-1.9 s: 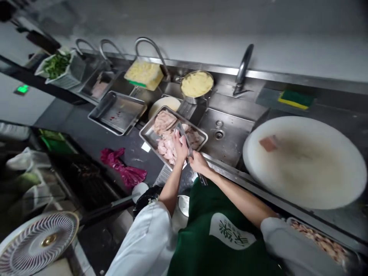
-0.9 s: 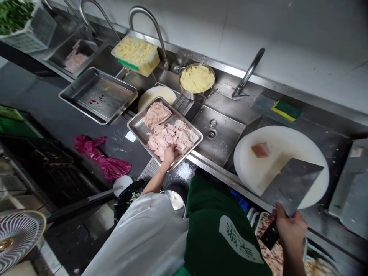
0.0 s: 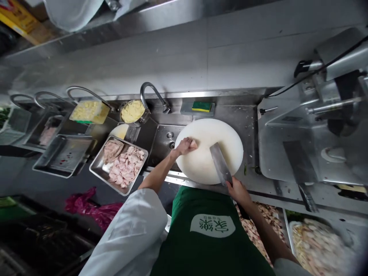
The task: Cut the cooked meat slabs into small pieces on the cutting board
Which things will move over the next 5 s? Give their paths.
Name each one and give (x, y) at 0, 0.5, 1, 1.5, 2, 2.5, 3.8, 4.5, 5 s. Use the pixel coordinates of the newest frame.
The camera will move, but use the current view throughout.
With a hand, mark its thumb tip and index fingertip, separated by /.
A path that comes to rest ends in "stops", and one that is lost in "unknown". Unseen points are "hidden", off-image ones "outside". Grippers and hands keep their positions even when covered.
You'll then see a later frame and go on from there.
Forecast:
steel cleaver: (221, 166) (210, 161) (210, 161) (210, 158) (210, 158) (208, 159) (210, 170) (202, 152) (208, 165)
chunk of cooked meat: (193, 144) (200, 156) (199, 156) (201, 162) (203, 164) (203, 165) (201, 166) stops
left hand: (195, 150)/(194, 142) (202, 155)/(203, 155) (201, 157)/(199, 149) (201, 164)/(202, 159) (204, 169)/(204, 165) (204, 162)/(206, 162) (205, 163)/(205, 164) (205, 164)/(206, 162) (205, 163)/(204, 165)
right hand: (228, 182)/(228, 182) (222, 175)/(219, 174) (221, 176)/(221, 174) (219, 174)/(220, 174) (220, 173)/(219, 174) (219, 179)/(216, 175) (225, 194)/(221, 191) (213, 169)/(210, 169) (222, 187)/(218, 185)

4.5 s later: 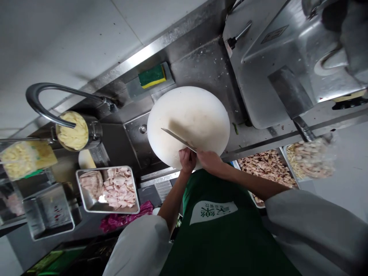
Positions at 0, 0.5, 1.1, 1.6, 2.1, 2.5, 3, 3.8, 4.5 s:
steel cleaver: (183, 142) (197, 153) (207, 161) (190, 146) (201, 156) (186, 145) (195, 153) (176, 133) (199, 157)
right hand: (204, 156)/(201, 154) (221, 172)/(216, 169) (231, 178)/(225, 177) (212, 161)/(207, 158) (226, 174)/(220, 173) (209, 160)/(206, 159) (222, 173)/(216, 170) (197, 148)/(194, 145) (224, 174)/(219, 174)

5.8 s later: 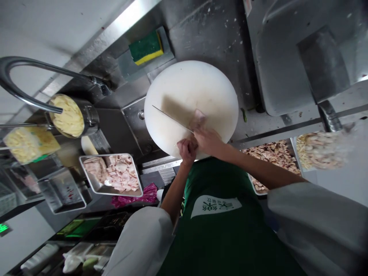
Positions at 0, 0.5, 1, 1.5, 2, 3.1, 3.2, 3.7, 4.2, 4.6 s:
steel cleaver: hidden (203, 152) (172, 126) (185, 141) (207, 157) (185, 143) (188, 145) (203, 152) (175, 132) (201, 152)

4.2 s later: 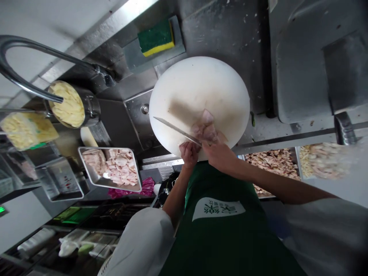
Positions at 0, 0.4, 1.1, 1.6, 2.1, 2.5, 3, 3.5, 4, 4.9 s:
steel cleaver: (181, 133) (206, 155) (178, 132) (199, 151) (204, 152) (183, 142) (199, 151) (185, 141) (185, 139) (206, 157)
right hand: (207, 150)/(203, 146) (234, 174)/(227, 170) (204, 149)/(201, 147) (227, 168)/(220, 165) (231, 171)/(226, 170) (211, 156)/(207, 154) (226, 168)/(220, 166) (211, 158)/(207, 158) (214, 156)/(209, 153) (233, 172)/(224, 169)

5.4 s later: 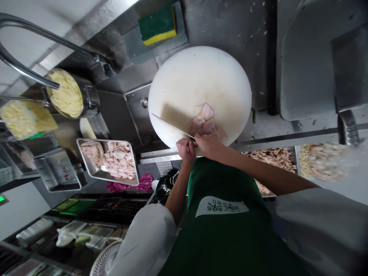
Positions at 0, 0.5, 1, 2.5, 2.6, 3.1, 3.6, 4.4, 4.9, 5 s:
steel cleaver: (177, 129) (188, 132) (186, 135) (195, 146) (189, 142) (176, 130) (190, 146) (188, 143) (194, 146) (176, 130)
right hand: (197, 143)/(197, 142) (211, 149)/(207, 147) (212, 152)/(207, 149) (221, 164)/(216, 162) (221, 165)/(216, 162) (200, 147)/(198, 146) (214, 164)/(209, 161) (217, 167)/(212, 165) (215, 164)/(211, 162) (200, 148)/(199, 147)

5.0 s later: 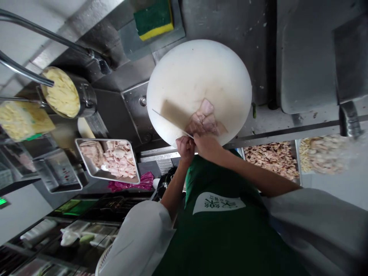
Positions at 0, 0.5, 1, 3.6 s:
steel cleaver: (176, 126) (230, 103) (219, 125) hidden
left hand: (190, 141)/(190, 139) (184, 141)/(181, 133) (225, 121)/(209, 106) (195, 135)/(191, 133)
right hand: (200, 144)/(199, 143) (237, 130)/(244, 134) (224, 147)/(229, 148) unknown

